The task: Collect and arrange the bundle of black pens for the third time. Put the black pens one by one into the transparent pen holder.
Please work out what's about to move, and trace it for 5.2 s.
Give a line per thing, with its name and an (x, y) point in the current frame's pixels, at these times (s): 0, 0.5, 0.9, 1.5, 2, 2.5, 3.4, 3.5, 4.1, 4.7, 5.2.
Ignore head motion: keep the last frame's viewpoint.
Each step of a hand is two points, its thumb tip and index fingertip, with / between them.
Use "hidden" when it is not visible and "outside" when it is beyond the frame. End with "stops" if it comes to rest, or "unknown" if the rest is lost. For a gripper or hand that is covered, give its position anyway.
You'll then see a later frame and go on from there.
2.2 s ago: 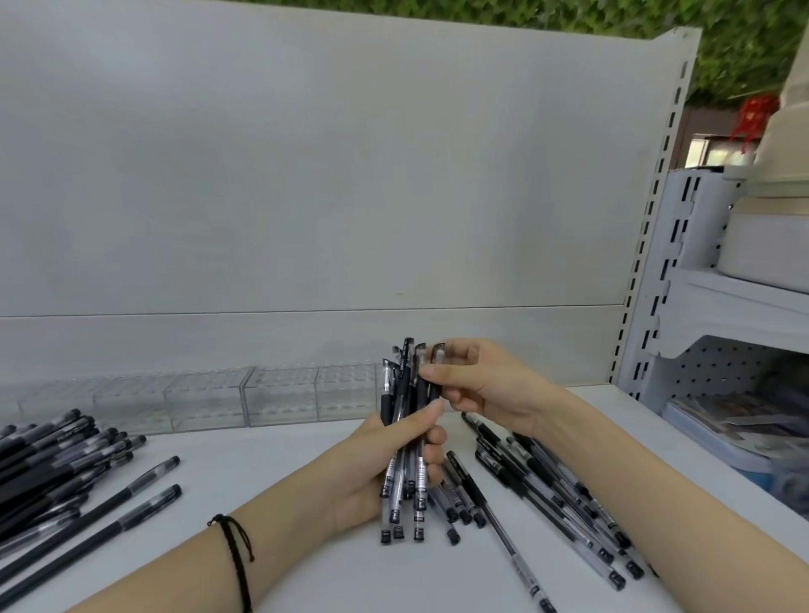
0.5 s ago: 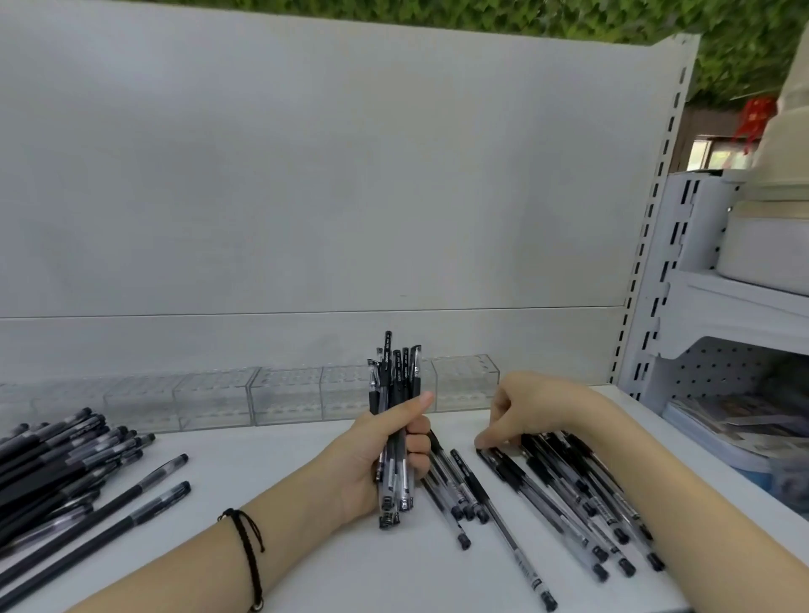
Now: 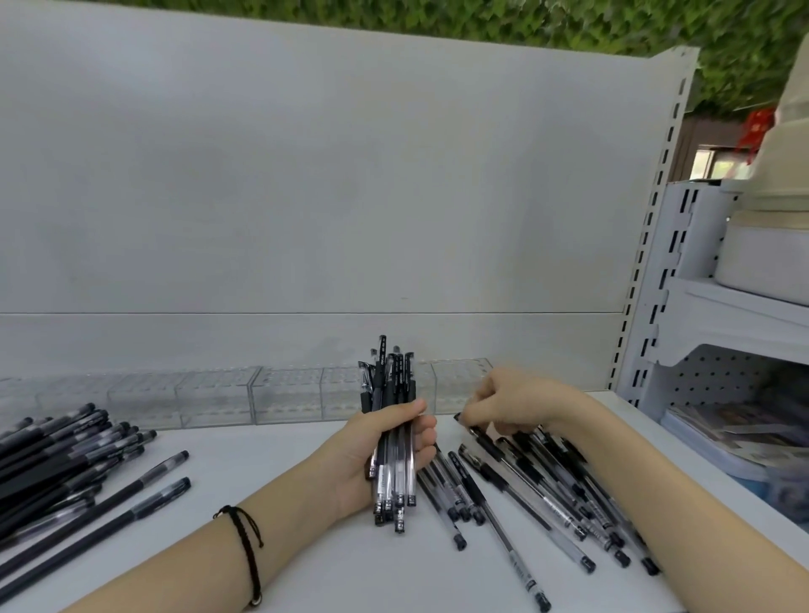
bundle of black pens: (392, 430) (393, 415) (372, 395) (373, 403) (185, 381) outside outside outside outside stops
few black gel pens: (521, 478) (416, 417) hidden hidden hidden hidden hidden hidden hidden hidden hidden
black gel pen: hidden hidden hidden hidden (216, 384) (14, 325) outside outside outside outside outside
left hand: (434, 408)/(437, 423) (432, 396)/(434, 401) (418, 413)/(403, 392) (420, 430)/(407, 420) (241, 396)/(259, 381) (32, 322)/(56, 322) outside outside outside outside outside
right hand: (457, 421)/(474, 428) (426, 342)/(427, 349) (399, 348)/(401, 350) (401, 351)/(401, 336) (252, 334)/(257, 344) (47, 298)/(55, 309) outside outside outside outside outside

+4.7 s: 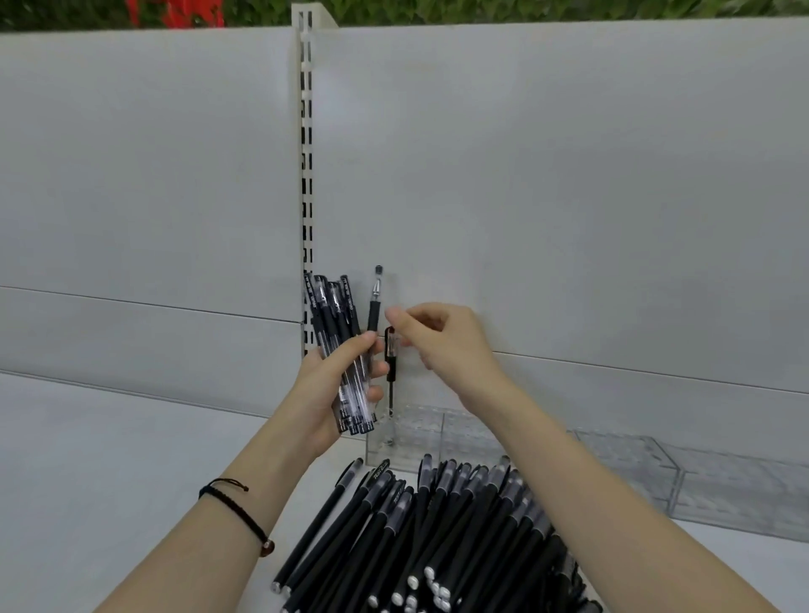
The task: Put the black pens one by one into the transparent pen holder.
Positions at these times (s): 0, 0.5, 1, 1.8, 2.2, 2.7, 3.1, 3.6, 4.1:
bundle of black pens: (340, 354) (327, 353) (336, 354) (350, 355) (322, 355) (316, 362) (338, 359) (344, 363) (313, 360)
black gel pen: (372, 331) (409, 317) (395, 370) hidden hidden hidden hidden hidden hidden
black gel pen: hidden hidden hidden (395, 342) (398, 356) (390, 388) stops
black gel pen: hidden hidden hidden hidden hidden hidden (375, 337) (384, 341) (423, 327)
left hand: (380, 336)/(383, 340) (360, 340)/(367, 347) (367, 337)/(357, 346) (388, 342)/(398, 337) (351, 334)/(345, 333) (344, 329)/(348, 335) (378, 335)/(386, 335) (383, 344)/(394, 342) (343, 325)/(357, 329)
right hand: (387, 308)/(388, 325) (412, 289)/(408, 303) (381, 344)/(398, 357) (395, 302)/(400, 326) (396, 319)/(405, 342) (366, 365)/(398, 393) (389, 309)/(391, 320) (397, 301)/(400, 302) (424, 293)/(429, 292)

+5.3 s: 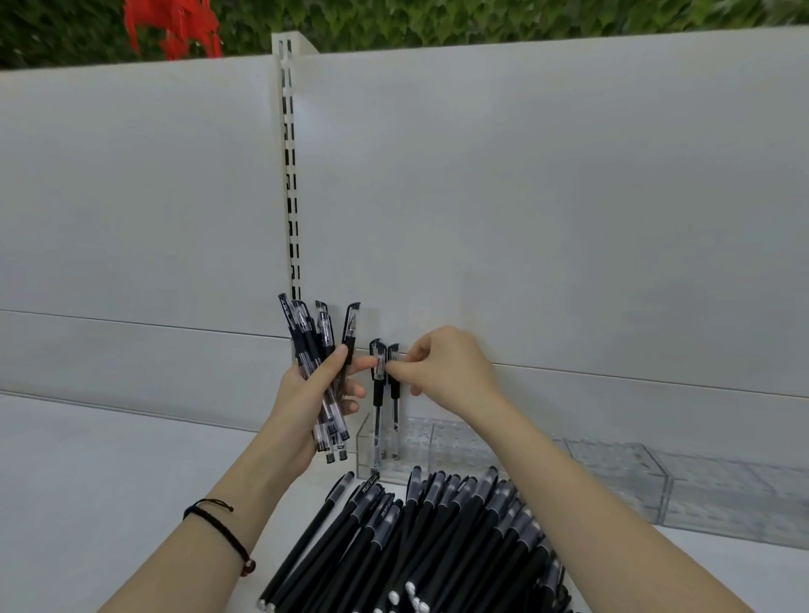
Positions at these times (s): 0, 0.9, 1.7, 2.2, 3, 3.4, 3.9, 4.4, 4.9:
bundle of black pens: (317, 378) (315, 378) (322, 377) (305, 376) (315, 381) (319, 379) (330, 380) (338, 385) (316, 395)
black gel pen: (344, 360) (426, 328) (393, 402) (393, 402) hidden hidden hidden hidden hidden
black gel pen: hidden hidden (363, 361) (395, 346) (392, 399) (393, 406) stops
black gel pen: hidden hidden hidden hidden (342, 364) (347, 351) (364, 354) (416, 329) (442, 338)
left hand: (349, 344)/(359, 350) (344, 348)/(360, 355) (363, 359)/(365, 354) (339, 347)/(352, 353) (339, 356)/(338, 361) (347, 346)/(347, 352) (361, 353)/(360, 356) (370, 354)/(377, 371) (337, 356)/(352, 366)
right hand: (391, 361)/(405, 377) (445, 271)/(444, 283) (394, 314)/(405, 335) (425, 285)/(423, 302) (380, 336)/(385, 344) (385, 321)/(399, 349) (383, 309)/(382, 324) (443, 276)/(451, 279) (456, 283)/(461, 284)

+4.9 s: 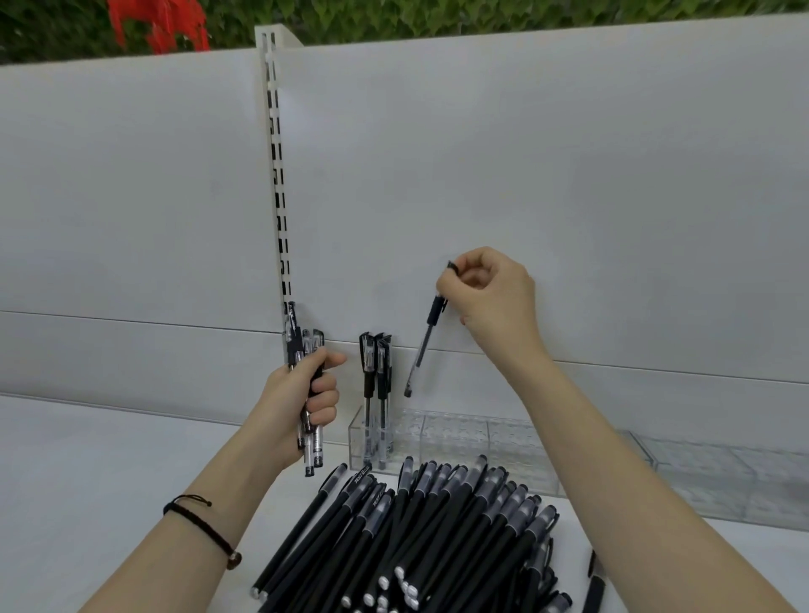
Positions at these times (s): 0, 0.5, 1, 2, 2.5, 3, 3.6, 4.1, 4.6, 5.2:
bundle of black pens: (307, 388) (316, 381) (326, 381) (325, 376) (324, 374) (343, 377) (304, 364) (323, 368) (332, 370) hidden
black gel pen: (430, 329) (408, 353) (403, 390) (401, 395) hidden hidden hidden hidden hidden hidden
black gel pen: hidden hidden (349, 374) (420, 323) (403, 386) (399, 394) hidden hidden hidden hidden
black gel pen: hidden hidden hidden hidden hidden (370, 368) (419, 350) (413, 357) (409, 372) (401, 400)
left hand: (328, 349)/(343, 359) (334, 347)/(326, 362) (354, 342)/(373, 355) (348, 337)/(367, 344) (342, 345)/(355, 353) (371, 352)/(382, 364) (324, 335)/(337, 355) (326, 335)/(338, 380) (342, 352)/(345, 384) (373, 356)/(390, 364)
right hand: (443, 275)/(448, 276) (410, 301)/(416, 305) (394, 337)/(414, 358) (433, 271)/(436, 283) (396, 344)/(411, 349) (379, 301)/(389, 326) (434, 273)/(435, 278) (412, 298)/(414, 302) (413, 309)/(414, 312) (396, 308)/(398, 318)

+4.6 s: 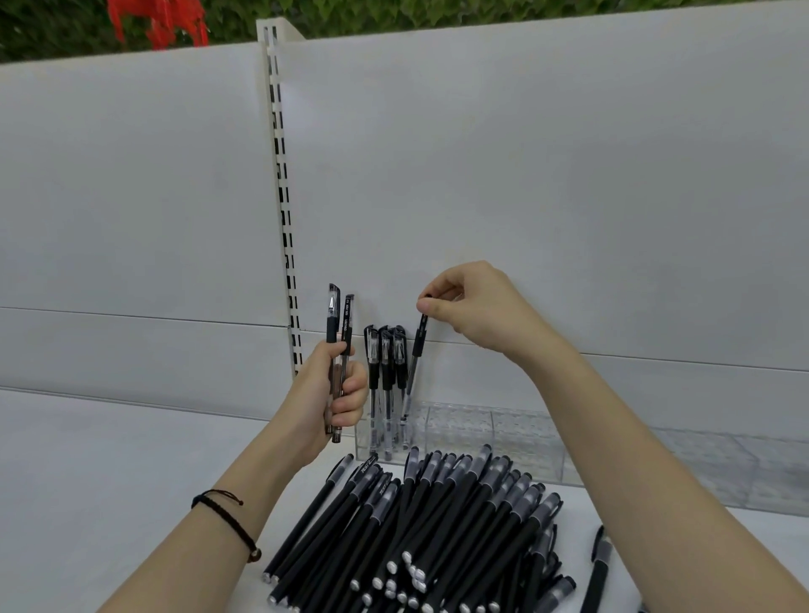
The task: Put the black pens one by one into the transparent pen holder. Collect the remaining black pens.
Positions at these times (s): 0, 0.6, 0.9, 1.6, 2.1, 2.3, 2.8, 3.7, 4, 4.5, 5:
black gel pen: (413, 364) (405, 392) (405, 392) hidden hidden hidden hidden hidden hidden hidden hidden
black gel pen: hidden (378, 365) (431, 308) (424, 382) (421, 386) (421, 386) (421, 386) hidden hidden hidden hidden
black gel pen: hidden (365, 356) (332, 340) (356, 364) (387, 371) (417, 323) (434, 349) (421, 392) (421, 392) hidden hidden
left hand: (347, 345)/(351, 376) (378, 348)/(395, 356) (341, 334)/(359, 347) (363, 345)/(378, 354) (399, 360)/(414, 372) (396, 359)/(411, 374) (358, 430)/(345, 431) (355, 433)/(345, 425) (624, 584)/(594, 549) outside outside
right hand: (417, 302)/(418, 304) (400, 301)/(402, 310) (462, 244)/(461, 253) (415, 328)/(431, 340) (395, 300)/(396, 307) (444, 260)/(444, 268) (439, 292)/(441, 299) (533, 453)/(522, 411) (732, 509)/(702, 450) outside outside

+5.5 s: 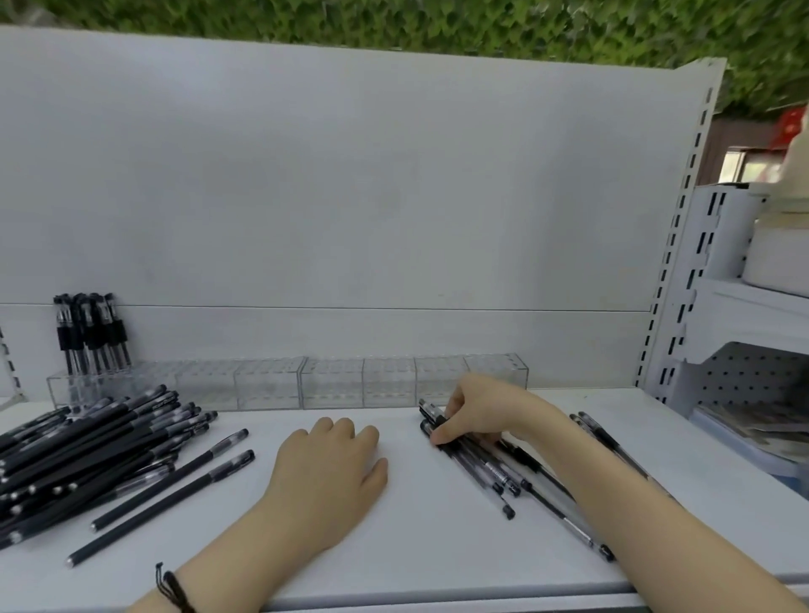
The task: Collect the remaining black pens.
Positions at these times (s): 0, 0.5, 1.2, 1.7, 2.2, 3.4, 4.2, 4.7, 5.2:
small bundle of black pens: (471, 452) (445, 388) (379, 393) (381, 408) (408, 429) (420, 400) (434, 412) (444, 414) (496, 392)
few black gel pens: hidden (462, 469) (457, 465) (458, 431) (426, 410) hidden hidden hidden hidden
few black gel pens: hidden (538, 480) (538, 480) (538, 480) (538, 480) (527, 462) (475, 406) (474, 396) hidden
left hand: (378, 464)/(359, 471) (409, 378)/(422, 397) (388, 368)/(404, 381) (387, 390)/(401, 387) (420, 401)/(438, 411) (437, 374)/(445, 396) (458, 386)/(477, 401) (482, 392)/(461, 404) (512, 367)/(509, 378)
right hand: (427, 439)/(450, 425) (430, 358)/(430, 366) (413, 446)/(437, 438) (423, 402)/(443, 403) (415, 375)/(427, 386) (463, 443)/(470, 428) (450, 359)/(457, 367) (461, 358)/(471, 365) (529, 413)/(551, 409)

